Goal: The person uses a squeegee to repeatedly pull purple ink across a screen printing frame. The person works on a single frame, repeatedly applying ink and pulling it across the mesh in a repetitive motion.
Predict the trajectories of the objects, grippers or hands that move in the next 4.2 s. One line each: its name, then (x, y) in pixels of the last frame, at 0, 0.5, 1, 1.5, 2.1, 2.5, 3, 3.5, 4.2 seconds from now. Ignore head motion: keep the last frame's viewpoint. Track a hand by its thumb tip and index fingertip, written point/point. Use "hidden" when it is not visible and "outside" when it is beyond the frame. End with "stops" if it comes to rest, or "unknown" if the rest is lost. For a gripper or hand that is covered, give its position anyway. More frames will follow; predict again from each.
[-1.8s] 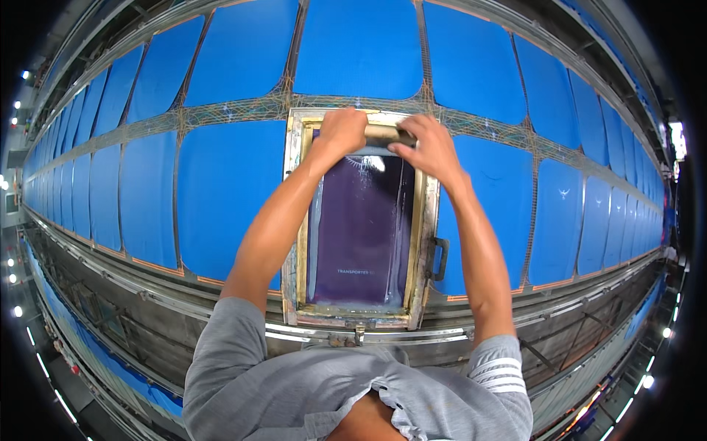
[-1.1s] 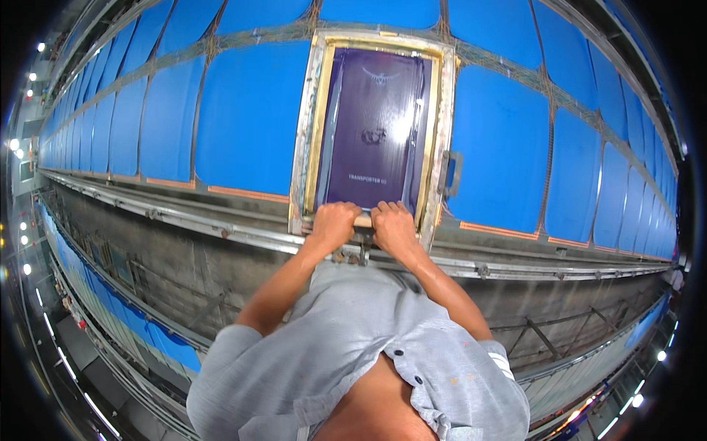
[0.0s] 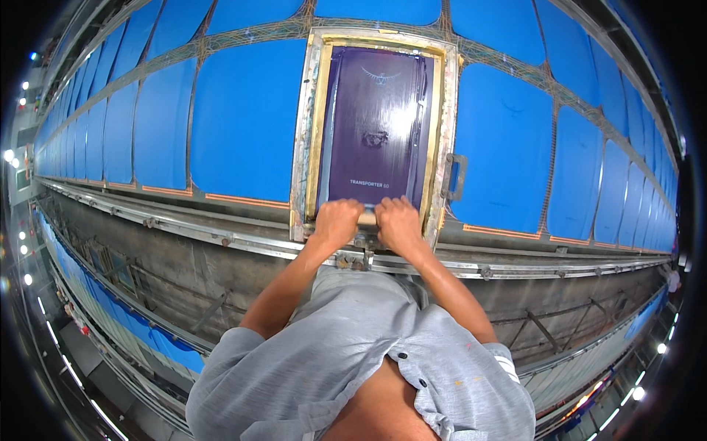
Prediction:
wooden-handled squeegee: (367, 218) (388, 62) (376, 141) (360, 222) (334, 202) (328, 208) (306, 195) (308, 191) (343, 51)
screen printing frame with purple mesh: (374, 135) (374, 135) (374, 135) (376, 139) (361, 125) (349, 128) (321, 129) stops
left hand: (350, 214)/(360, 210) (368, 65)/(373, 62) (357, 142)/(366, 140) (347, 225)/(358, 214) (321, 207)/(333, 196) (313, 209)/(324, 200) (293, 196)/(303, 188) (297, 196)/(305, 183) (327, 55)/(330, 55)
right hand: (386, 222)/(382, 214) (407, 70)/(404, 68) (397, 145)/(393, 141) (431, 162)/(454, 151) (421, 133)/(418, 135) (411, 143)/(409, 144) (391, 132)/(389, 134) (392, 137)/(390, 139) (351, 55)/(354, 48)

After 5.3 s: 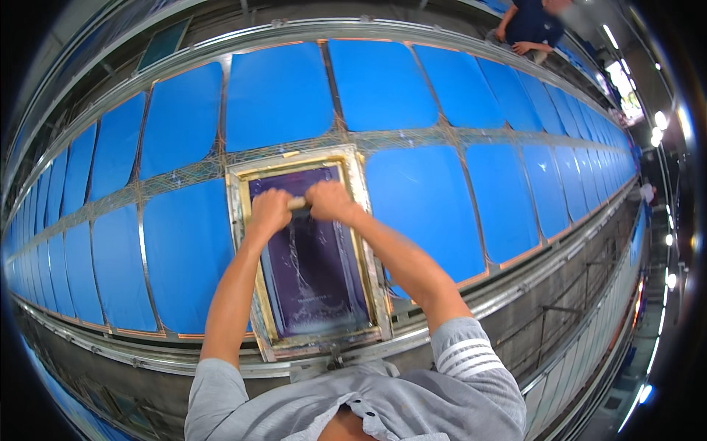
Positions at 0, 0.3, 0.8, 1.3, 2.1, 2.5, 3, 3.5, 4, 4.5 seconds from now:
wooden-handled squeegee: (297, 203) (300, 180) (322, 325) (300, 182) (324, 332) (321, 329) (314, 333) (318, 330) (317, 341) (304, 194)
left hand: (283, 208)/(289, 202) (285, 187)/(289, 184) (312, 329)/(316, 324) (283, 189)/(288, 187) (312, 334)/(316, 329) (311, 333)/(316, 325) (305, 339)/(310, 325) (305, 336)/(311, 328) (306, 345)/(310, 331) (287, 198)/(289, 198)
right hand: (317, 205)/(315, 203) (319, 180)/(316, 179) (342, 325)/(337, 320) (319, 183)/(317, 182) (337, 334)/(338, 325) (382, 232)/(383, 235) (379, 235)/(378, 243) (383, 235)/(382, 245) (379, 233)/(380, 239) (329, 186)/(338, 171)

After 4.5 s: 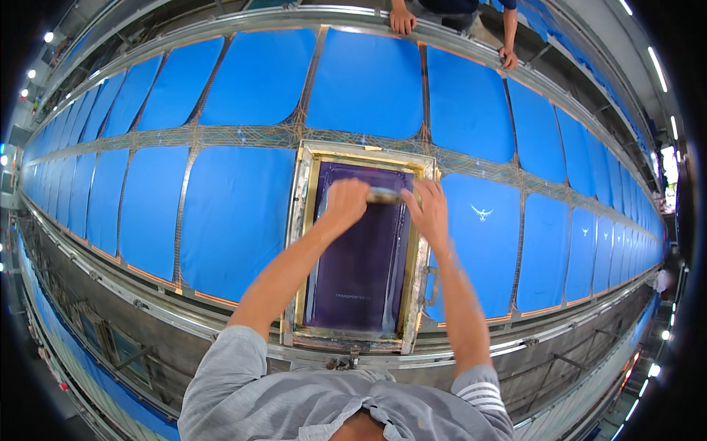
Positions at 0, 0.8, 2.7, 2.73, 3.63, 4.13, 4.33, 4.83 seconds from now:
wooden-handled squeegee: (376, 195) (349, 319) (374, 161) (373, 168) (354, 322) (276, 311) (245, 300) (246, 297)
screen printing frame with purple mesh: (358, 247) (358, 247) (358, 247) (358, 247) (376, 254) (288, 238) (255, 231) (249, 229)
left hand: (359, 195)/(360, 195) (337, 319)/(342, 315) (359, 164)/(359, 163) (357, 172)/(358, 170) (338, 325)/(349, 315) (261, 315)/(272, 305) (230, 304)/(240, 295) (234, 299)/(241, 293)
right hand: (404, 195)/(415, 183) (363, 324)/(360, 316) (390, 169)/(388, 166) (389, 177)/(386, 174) (432, 251)/(431, 252) (361, 240)/(359, 241) (324, 238)/(325, 239) (331, 239)/(335, 240)

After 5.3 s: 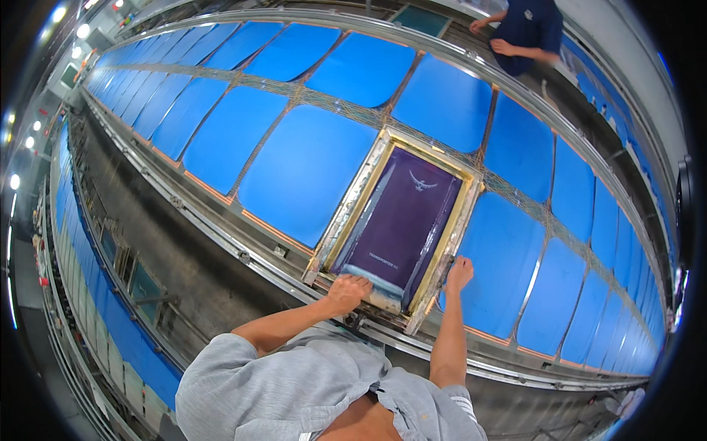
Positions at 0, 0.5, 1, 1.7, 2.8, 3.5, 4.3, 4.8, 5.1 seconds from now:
wooden-handled squeegee: (369, 295) (430, 180) (430, 196) (405, 232) (383, 280) (427, 184) (370, 291) (324, 260) (305, 196)
screen printing frame with purple mesh: (399, 224) (400, 222) (400, 222) (400, 222) (400, 222) (400, 222) (396, 223) (352, 191) (320, 180)
left hand: (361, 290)/(366, 285) (416, 176)/(418, 176) (415, 193)/(415, 191) (390, 229)/(394, 229) (370, 279)/(372, 276) (411, 181)/(414, 181) (358, 287)/(365, 284) (310, 258)/(322, 252) (291, 191)/(303, 189)
right hand: (461, 256)/(459, 259) (466, 216)/(476, 210) (438, 201)/(438, 199) (418, 241)/(418, 239) (398, 287)/(398, 285) (438, 193)/(437, 191) (454, 254)/(458, 255) (424, 227)/(419, 232) (386, 218)/(380, 225)

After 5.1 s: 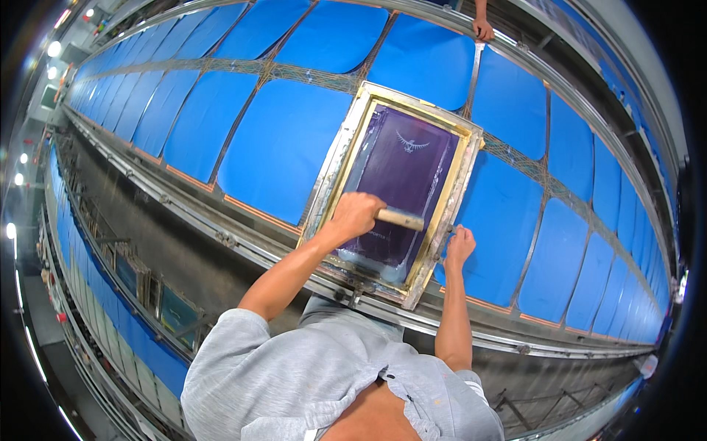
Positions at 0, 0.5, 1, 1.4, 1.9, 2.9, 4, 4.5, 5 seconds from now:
wooden-handled squeegee: (387, 215) (397, 123) (353, 255) (368, 233) (424, 119) (395, 181) (376, 219) (422, 121) (359, 250)
left hand: (370, 211)/(383, 206) (385, 128)/(386, 128) (337, 252)/(347, 247) (360, 230)/(366, 225) (407, 117)/(410, 118) (378, 177)/(381, 178) (358, 215)/(363, 216) (404, 119)/(406, 118) (348, 241)/(360, 239)
right hand: (460, 224)/(454, 231) (454, 228)/(450, 237) (454, 219)/(450, 227) (454, 220)/(450, 230) (441, 130)/(451, 120) (408, 192)/(405, 188) (391, 228)/(389, 225) (432, 132)/(430, 128) (373, 255)/(374, 249)

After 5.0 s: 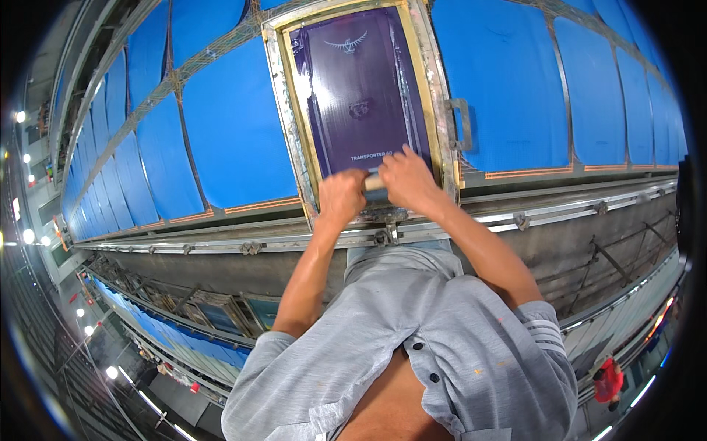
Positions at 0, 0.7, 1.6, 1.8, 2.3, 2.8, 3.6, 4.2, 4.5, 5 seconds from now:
wooden-handled squeegee: (373, 182) (360, 187) (276, 201) (273, 206) (265, 147) (243, 40) (266, 187) (257, 60) (257, 83) (274, 192)
screen printing frame with purple mesh: (361, 108) (369, 93) (266, 125) (269, 128) (280, 126) (260, 132) stops
left hand: (356, 181)/(367, 170) (348, 195)/(354, 181) (259, 206)/(268, 195) (259, 211)/(266, 201) (257, 155)/(255, 142) (247, 50)/(244, 52) (260, 195)/(262, 190) (243, 75)/(249, 68) (243, 92)/(251, 85) (262, 196)/(267, 191)
right hand: (392, 180)/(389, 172) (447, 81)/(445, 86) (341, 108)/(344, 108) (340, 106)/(343, 106) (351, 111)/(353, 108) (259, 52)/(267, 42) (279, 196)/(281, 191) (269, 64)/(274, 61) (269, 82)/(272, 79) (288, 193)/(287, 187)

